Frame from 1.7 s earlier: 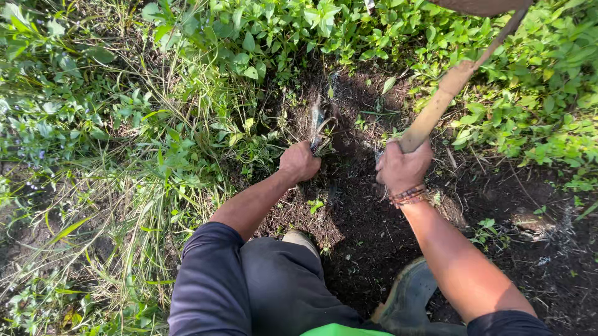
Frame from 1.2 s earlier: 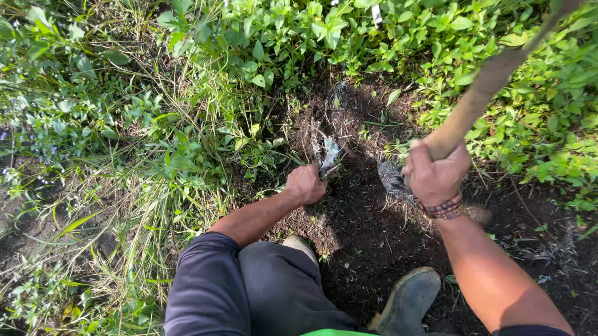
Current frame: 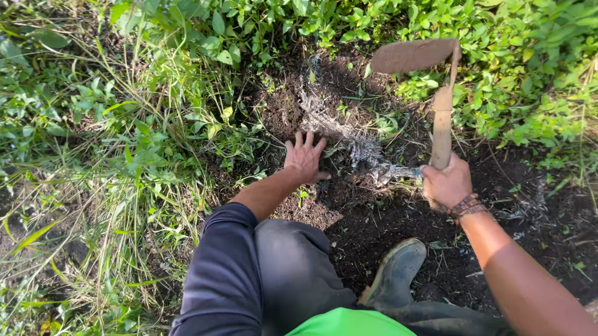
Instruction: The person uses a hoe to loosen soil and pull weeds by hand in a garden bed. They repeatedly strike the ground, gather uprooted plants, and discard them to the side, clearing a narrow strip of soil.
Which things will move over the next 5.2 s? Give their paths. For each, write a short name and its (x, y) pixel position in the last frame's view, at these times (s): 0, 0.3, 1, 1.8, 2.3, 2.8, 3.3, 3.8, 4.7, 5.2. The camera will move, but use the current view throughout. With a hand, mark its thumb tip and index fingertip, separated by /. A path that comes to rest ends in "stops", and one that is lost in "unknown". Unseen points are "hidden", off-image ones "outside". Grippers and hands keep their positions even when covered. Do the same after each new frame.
wooden-handled hoe: (443, 101) (424, 114) (312, 155) (359, 124) (368, 117) (373, 6) (344, 41) (339, 28) (323, 16) (329, 1)
dirty woven sack: (350, 142) (330, 162) (315, 157) (275, 119) stops
handful of leafy weeds: (271, 23) (271, 23) (271, 23) (267, 12) (226, 47) (66, 208) hidden hidden hidden hidden
left hand: (323, 174)/(323, 137) (332, 218)/(331, 211) (285, 211)/(278, 210) (287, 71)/(299, 47) (260, 99)/(256, 105) (177, 180)/(135, 177) (244, 183)/(184, 159) (246, 184)/(185, 160) (250, 182)/(190, 159) (250, 178)/(191, 157)
right hand: (421, 169)/(428, 165) (410, 173)/(416, 173) (363, 177)/(367, 171) (377, 172)/(383, 161) (384, 169)/(389, 162) (351, 81)/(358, 83) (317, 94)/(317, 100) (301, 88)/(299, 93) (283, 81)/(285, 85) (302, 72)/(303, 75)

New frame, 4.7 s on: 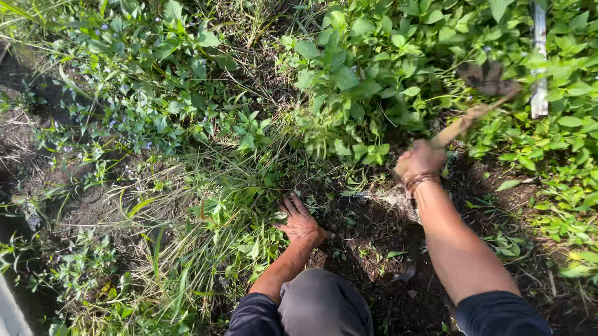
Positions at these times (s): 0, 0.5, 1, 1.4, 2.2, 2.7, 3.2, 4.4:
wooden-handled hoe: (472, 116) (483, 104) (427, 126) (345, 170) (475, 117) (396, 156) (419, 196) outside
clump of broad-leaved weeds: (346, 98) (346, 98) (346, 98) (315, 142) (342, 112) (336, 106) (316, 124) (331, 121)
left hand: (335, 234)/(289, 192) (334, 229)/(290, 190) (333, 236)/(288, 193) (325, 238)/(285, 195) (358, 165)/(343, 129) (350, 135)/(348, 133) (321, 171)/(318, 171) (361, 149)/(360, 143)
right hand: (403, 154)/(402, 158) (424, 153)/(423, 155) (414, 167)/(407, 168) (357, 213)/(362, 206) (420, 156)/(421, 160) (390, 206)/(395, 204) (386, 242)/(390, 241) (507, 192)/(504, 201)

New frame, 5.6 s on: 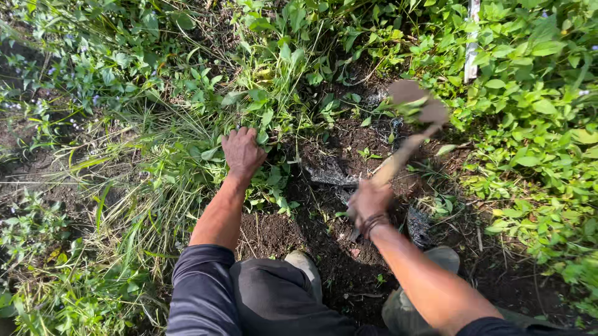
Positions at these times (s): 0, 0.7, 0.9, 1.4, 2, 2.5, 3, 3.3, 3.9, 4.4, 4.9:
wooden-handled hoe: (413, 144) (441, 136) (390, 145) (395, 138) (368, 185) (337, 199) (383, 149) (379, 119) (328, 127) (301, 123) (412, 57)
dirty woven sack: (332, 175) (332, 175) (345, 187) (323, 173) (293, 172) (270, 170) (277, 172) (270, 181) (265, 184) (272, 177) (271, 199)
clump of broad-leaved weeds: (262, 107) (232, 108) stops
left hand: (251, 143)/(252, 139) (338, 217)/(357, 175) (339, 188)/(338, 177) (310, 190)/(312, 190) (298, 208)/(289, 195) (261, 199)/(260, 189) (265, 204)/(254, 199) (260, 213)/(249, 210) (247, 234)/(245, 225) (268, 213)/(249, 217) (282, 139)/(229, 98)
right hand: (367, 185)/(361, 190) (398, 177)/(404, 180) (367, 192)/(373, 192) (378, 189)/(385, 188) (350, 235)/(357, 232) (317, 248)/(321, 249) (352, 193)/(352, 194) (363, 181)/(371, 177) (335, 181)/(341, 176) (297, 168)/(300, 163) (345, 87)/(351, 92)

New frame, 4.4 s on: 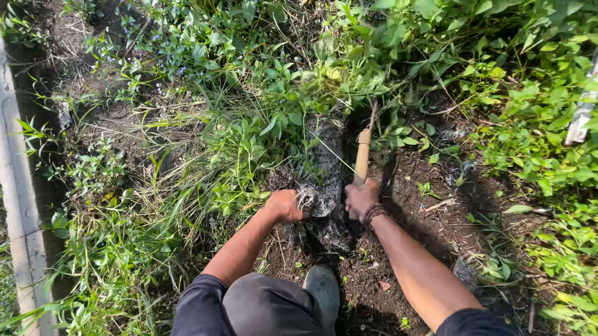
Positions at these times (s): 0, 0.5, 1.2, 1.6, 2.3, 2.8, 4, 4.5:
wooden-handled hoe: (364, 137) (515, 100) (341, 153) (398, 122) (342, 190) (414, 121) (382, 184) (368, 142)
dirty woven sack: (320, 182) (316, 204) (316, 204) (318, 191) (302, 198) (289, 212) (265, 220) (216, 199)
clump of broad-leaved weeds: (276, 117) (276, 117) (281, 141) (268, 142) (248, 171) (216, 189) hidden hidden
left hand: (304, 215)/(285, 213) (343, 149)/(304, 96) (303, 180)/(287, 184) (291, 184)/(273, 197) (269, 214)/(249, 221) (239, 229)/(223, 245) (340, 240)/(329, 237) (192, 191)/(184, 189)
right hand: (348, 180)/(352, 176) (427, 113)/(430, 120) (344, 209)/(352, 202) (368, 171)/(370, 175) (352, 216)/(355, 216) (363, 194)/(370, 190) (392, 240)/(401, 231) (384, 204)/(391, 191)

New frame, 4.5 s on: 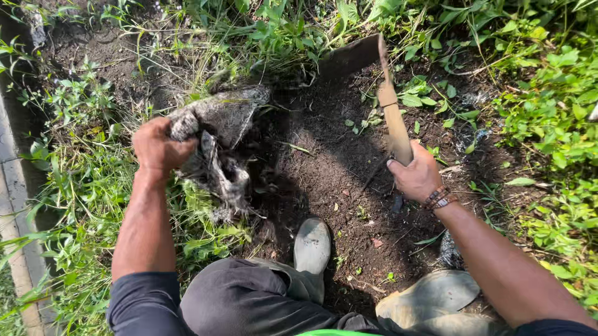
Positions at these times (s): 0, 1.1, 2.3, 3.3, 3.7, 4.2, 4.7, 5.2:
wooden-handled hoe: (386, 95) (319, 121) (392, 73) (518, 5) (521, 57) (426, 6) outside (379, 79)
dirty woven sack: (217, 140) (223, 145) outside (105, 89) stops
bunch of grass and weeds: hidden hidden hidden (267, 57) (276, 43) (255, 41) stops
left hand: (190, 130)/(181, 126) (254, 127)/(254, 130) (8, 112)/outside (303, 68)/(285, 60) (286, 54)/(285, 65) (215, 90)/(169, 91) (288, 109)/(261, 68) (359, 54)/outside
right hand: (392, 163)/(401, 150) (321, 156)/(328, 151) (367, 139)/(379, 134) (521, 99)/(543, 88) (496, 137)/(507, 133) (385, 54)/(388, 56) (424, 14)/(423, 19) (364, 130)/(369, 131)

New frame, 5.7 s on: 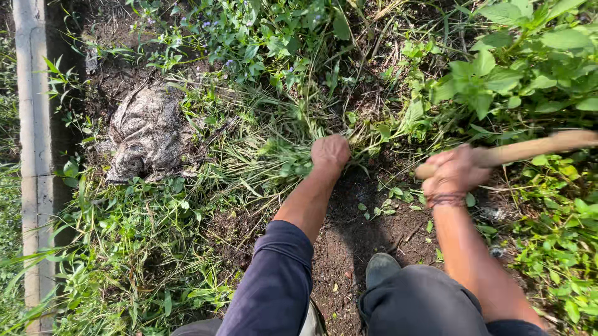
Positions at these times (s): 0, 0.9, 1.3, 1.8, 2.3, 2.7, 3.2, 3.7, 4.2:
wooden-handled hoe: (564, 141) (484, 90) (389, 196) (371, 154) (429, 89) (467, 67) (369, 155) (357, 190) (356, 195)
bunch of grass and weeds: (294, 149) (282, 170) (277, 181) (263, 171) (256, 177) (251, 180) (258, 177) (246, 187) (222, 203)
left hand: (339, 146)/(335, 155) (321, 169)/(319, 174) (314, 191)/(309, 198) (286, 176)/(284, 179) (280, 185)/(279, 186) (279, 188)/(278, 184) (300, 190)/(300, 162) (297, 202)/(293, 201) (261, 230)/(254, 231)
right hand: (456, 141)/(448, 151) (421, 149)/(421, 154) (380, 239)/(384, 239) (361, 194)/(363, 198) (365, 145)/(367, 153) (392, 115)/(393, 120) (367, 202)/(370, 202) (367, 234)/(370, 232) (370, 242)/(372, 236)

